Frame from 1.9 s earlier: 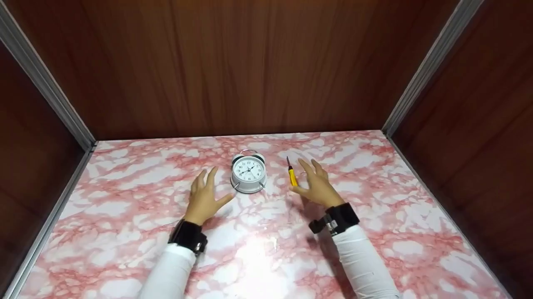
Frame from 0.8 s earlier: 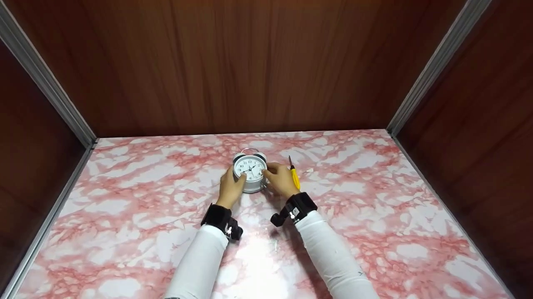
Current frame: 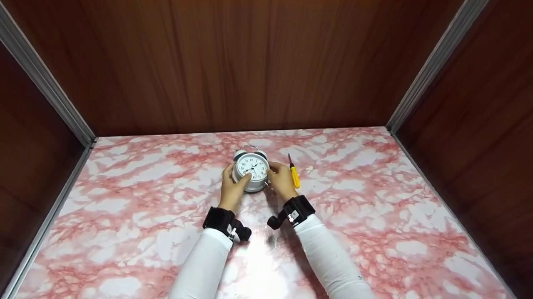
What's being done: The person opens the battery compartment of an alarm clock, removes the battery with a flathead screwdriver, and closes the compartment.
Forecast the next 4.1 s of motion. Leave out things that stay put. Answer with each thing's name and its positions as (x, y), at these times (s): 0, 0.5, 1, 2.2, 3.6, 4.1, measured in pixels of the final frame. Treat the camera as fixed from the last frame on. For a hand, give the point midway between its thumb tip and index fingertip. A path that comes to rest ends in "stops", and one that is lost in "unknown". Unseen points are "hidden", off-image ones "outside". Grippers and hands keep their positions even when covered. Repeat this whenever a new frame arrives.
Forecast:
white twin-bell alarm clock: (252, 170) (253, 170) (251, 166) (253, 173) (251, 181) (251, 183)
left hand: (245, 167) (251, 170) (253, 168) (243, 172) (239, 179) (238, 178)
right hand: (271, 164) (274, 166) (262, 161) (272, 168) (269, 178) (269, 181)

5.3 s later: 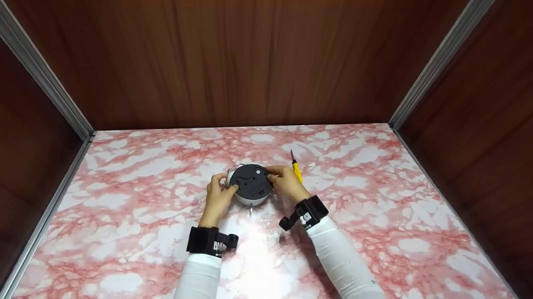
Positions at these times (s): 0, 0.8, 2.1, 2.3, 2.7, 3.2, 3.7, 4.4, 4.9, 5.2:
small black battery cover: (259, 191) (265, 185) (262, 175) (261, 173) (259, 171) (255, 171) (253, 170) stops
left hand: (236, 178) (239, 177) (237, 183) (235, 182) (243, 179) (247, 180) stops
right hand: (269, 171) (273, 169) (271, 168) (269, 165) (266, 162) (259, 163) (258, 161) (256, 164) (254, 168) (252, 168)

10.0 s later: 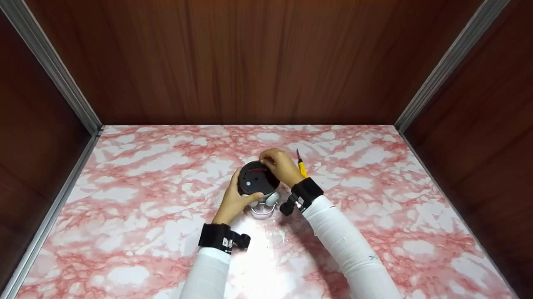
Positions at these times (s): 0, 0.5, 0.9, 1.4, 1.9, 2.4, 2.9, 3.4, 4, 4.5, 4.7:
small black battery cover: (265, 163) (274, 161) (291, 156) (310, 155) (323, 157) (327, 158) stops
right hand: (265, 158) (279, 153) (296, 150) (315, 149) (331, 150) stops

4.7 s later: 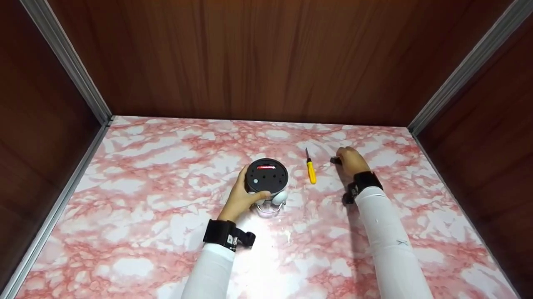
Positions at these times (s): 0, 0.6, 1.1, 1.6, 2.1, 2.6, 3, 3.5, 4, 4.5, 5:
yellow-handled flathead screwdriver: (311, 167) (311, 167) (311, 167) (310, 166) (309, 166) (309, 165) (312, 159) (313, 155) (321, 155) (311, 154) (297, 153)
right hand: (342, 154) (345, 148) (329, 154) (314, 160) (313, 168) (315, 168) (317, 158) (321, 144) (330, 140) (335, 139) (315, 138)

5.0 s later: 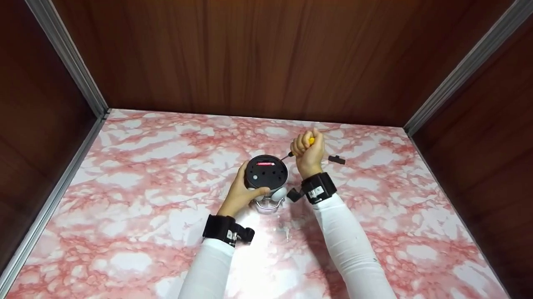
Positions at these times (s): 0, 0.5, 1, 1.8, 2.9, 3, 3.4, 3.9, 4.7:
yellow-handled flathead screwdriver: (297, 150) (286, 151) (278, 150) (285, 149) (298, 154) stops
right hand: (316, 135) (300, 138) (285, 139) (296, 133) (319, 141) stops

